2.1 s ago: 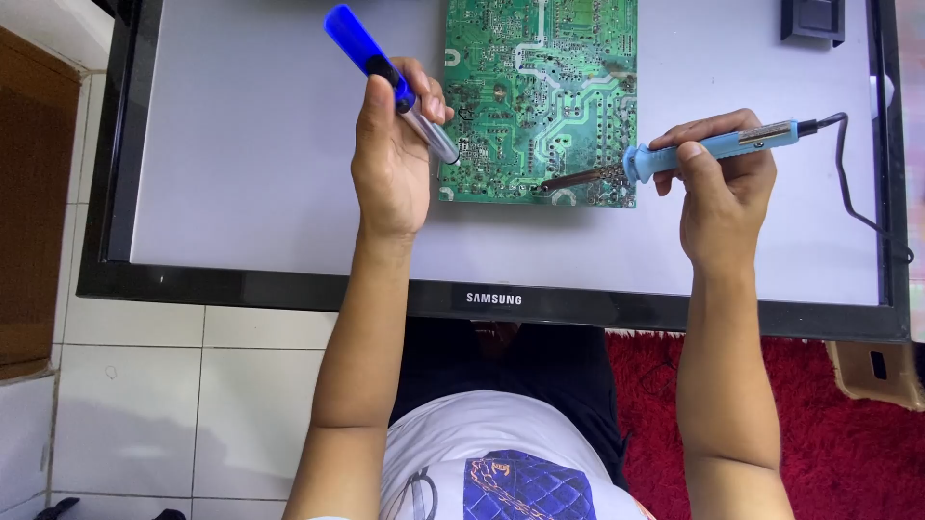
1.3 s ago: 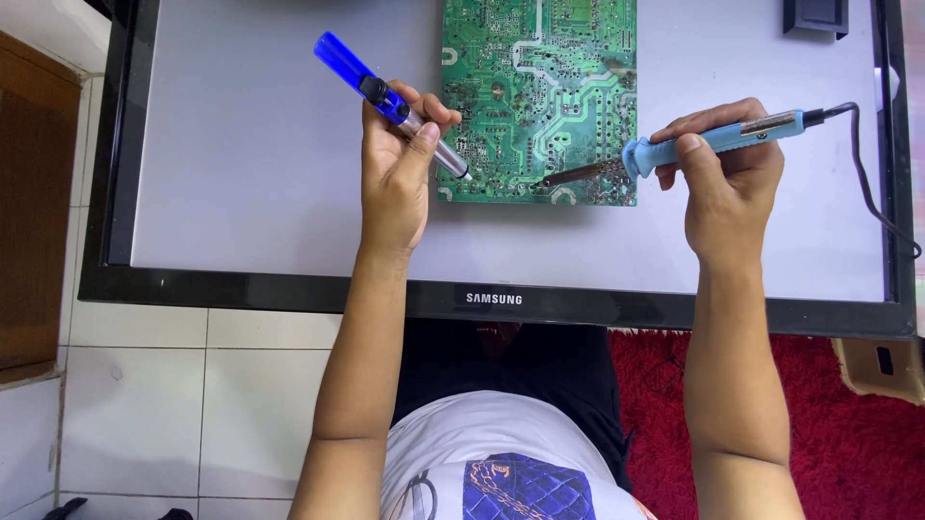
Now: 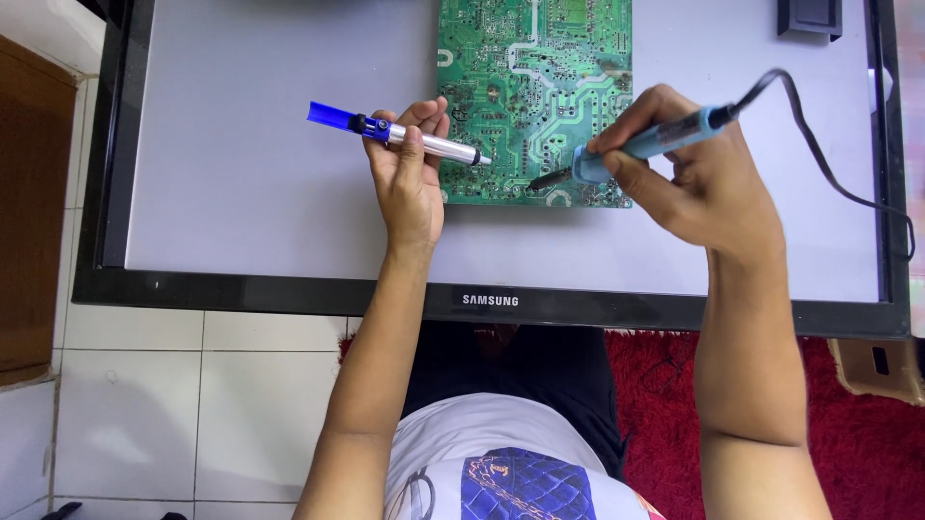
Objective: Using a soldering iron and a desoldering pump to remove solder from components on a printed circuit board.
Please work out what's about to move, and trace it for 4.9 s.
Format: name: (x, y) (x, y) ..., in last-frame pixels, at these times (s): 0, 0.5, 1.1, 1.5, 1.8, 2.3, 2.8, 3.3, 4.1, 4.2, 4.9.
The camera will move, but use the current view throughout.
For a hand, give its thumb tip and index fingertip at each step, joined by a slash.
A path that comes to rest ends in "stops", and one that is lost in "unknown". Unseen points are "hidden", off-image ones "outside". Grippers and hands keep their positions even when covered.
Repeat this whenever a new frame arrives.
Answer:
light blue soldering iron: (624, 153) (669, 130) (669, 140) (666, 137) (650, 141) (613, 158) (668, 147) (659, 123) (653, 122) (665, 125) (676, 148)
right hand: (606, 156)/(611, 146) (676, 106)/(681, 111) (682, 118)/(687, 123) (671, 115)/(682, 121) (631, 137)/(639, 127) (584, 162)/(591, 157) (663, 143)/(669, 135) (644, 107)/(651, 111) (637, 112)/(644, 109) (654, 109)/(666, 109) (688, 123)/(691, 131)

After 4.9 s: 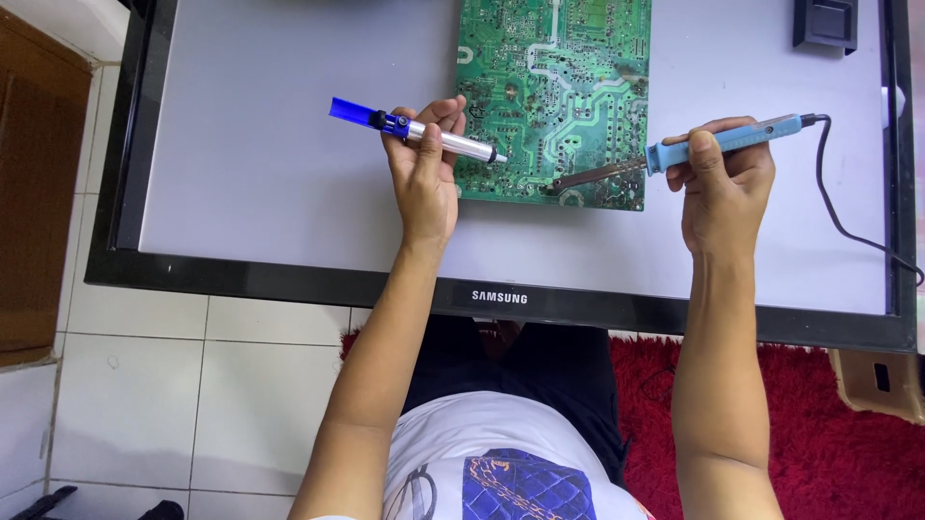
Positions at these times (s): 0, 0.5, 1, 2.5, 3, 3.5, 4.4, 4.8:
light blue soldering iron: (685, 153) (677, 147) (669, 134) (652, 101) (649, 96) (670, 120) (673, 138) (659, 143)
right hand: (698, 129)/(700, 137) (693, 121)/(705, 132) (684, 100)/(694, 111) (662, 61)/(674, 70) (658, 63)/(662, 68) (690, 88)/(692, 98) (661, 127)/(678, 119) (641, 140)/(649, 134)

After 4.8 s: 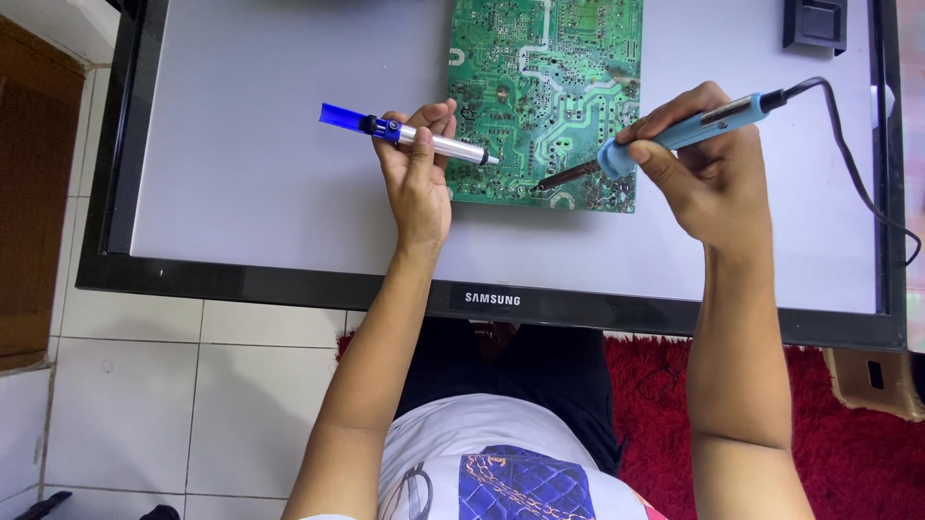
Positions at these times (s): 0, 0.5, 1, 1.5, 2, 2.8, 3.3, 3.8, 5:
light blue soldering iron: (650, 146) (613, 154) (651, 104) (612, 83) (621, 99) (626, 97) (647, 92) (650, 98) (647, 100)
right hand: (633, 143)/(641, 136) (591, 155)/(594, 157) (642, 89)/(654, 84) (616, 46)/(618, 53) (636, 59)/(640, 67) (631, 72)/(643, 64) (667, 41)/(668, 67) (672, 42)/(676, 60) (642, 70)/(666, 71)

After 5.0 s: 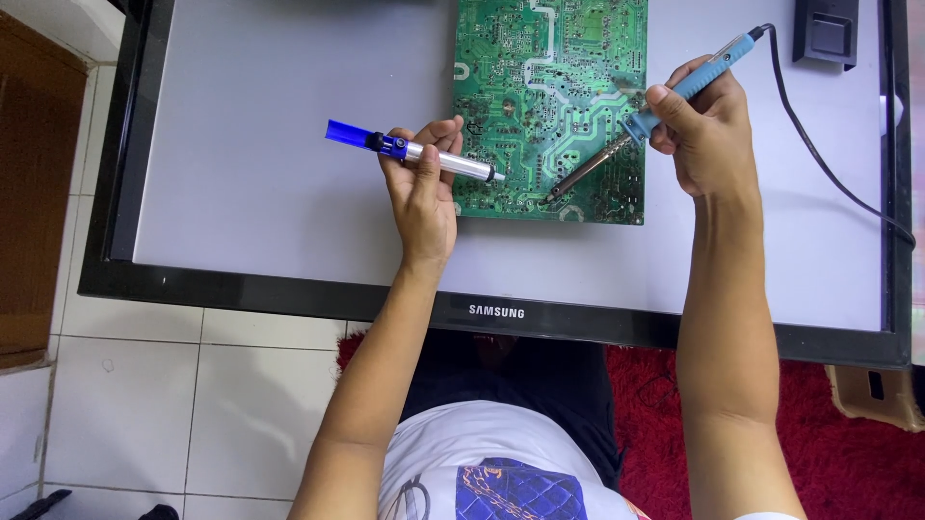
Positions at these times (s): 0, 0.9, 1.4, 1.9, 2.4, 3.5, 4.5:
light blue soldering iron: (653, 117) (645, 110) (639, 107) (658, 131) (617, 97) (633, 103) (684, 162)
right hand: (649, 87)/(673, 89) (638, 85)/(668, 83) (630, 75)/(661, 81) (658, 98)/(690, 114) (608, 69)/(636, 63) (630, 71)/(649, 70) (689, 136)/(708, 142)

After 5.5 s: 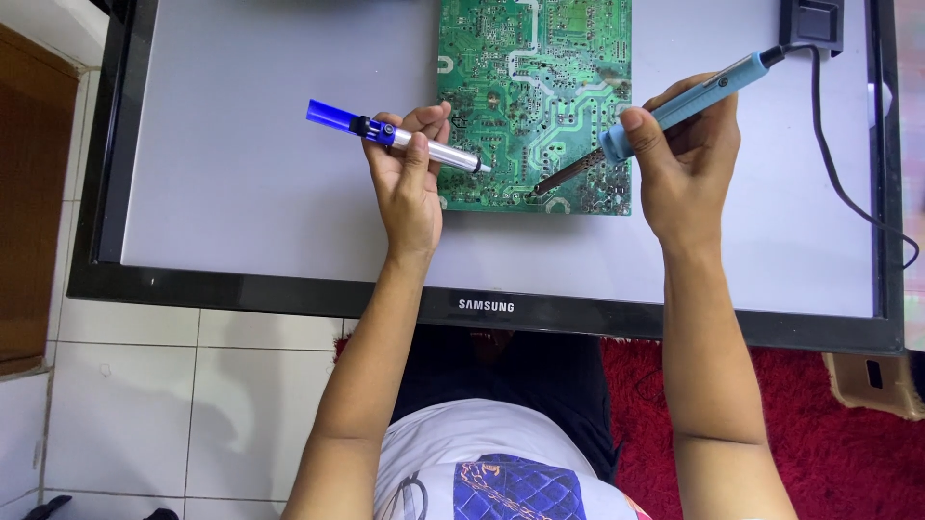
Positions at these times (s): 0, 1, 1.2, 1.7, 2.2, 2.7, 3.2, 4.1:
blue and silver desoldering pump: (399, 139) (448, 114) (450, 115) (460, 120) (461, 129) (466, 139) (495, 150) (373, 129)
light blue soldering iron: (650, 126) (646, 127) (661, 133) (622, 113) (647, 105) (666, 138) (727, 159) (665, 147)
left hand: (420, 136)/(400, 120) (477, 125)/(466, 104) (481, 127)/(473, 109) (445, 105)/(481, 116) (452, 113)/(483, 128) (456, 126)/(477, 129) (501, 147)/(517, 142) (372, 116)/(377, 108)
right hand: (628, 105)/(663, 101) (621, 107)/(660, 102) (655, 108)/(683, 113) (587, 112)/(622, 95) (630, 80)/(660, 85) (657, 118)/(685, 115) (735, 130)/(754, 141) (661, 120)/(682, 127)

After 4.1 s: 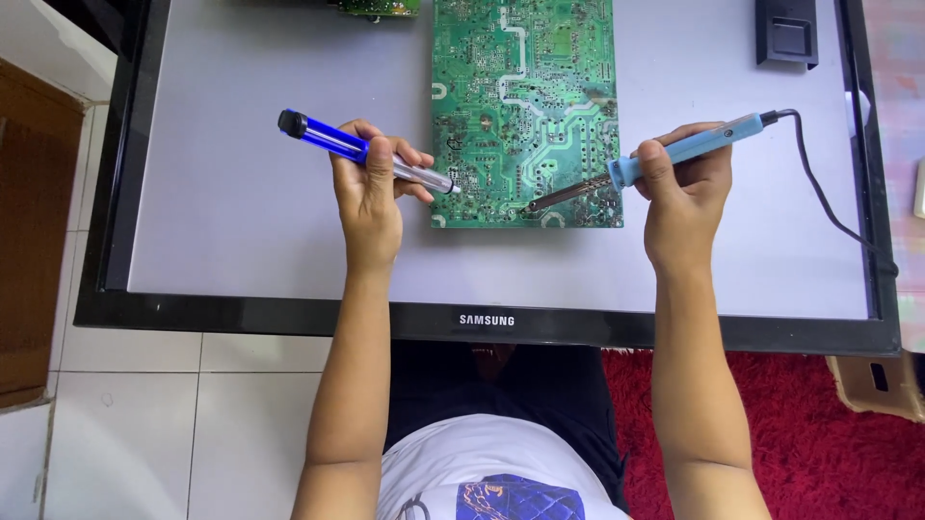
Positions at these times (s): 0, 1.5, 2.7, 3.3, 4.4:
blue and silver desoldering pump: (373, 155) (410, 170) (388, 151) (393, 153) (436, 158)
left hand: (372, 142)/(376, 135) (379, 156)/(399, 152) (368, 138)/(380, 131) (365, 138)/(373, 124) (433, 151)/(433, 131)
right hand: (647, 137)/(668, 143) (612, 164)/(638, 153) (630, 138)/(656, 132) (634, 143)/(660, 139) (623, 176)/(647, 170)

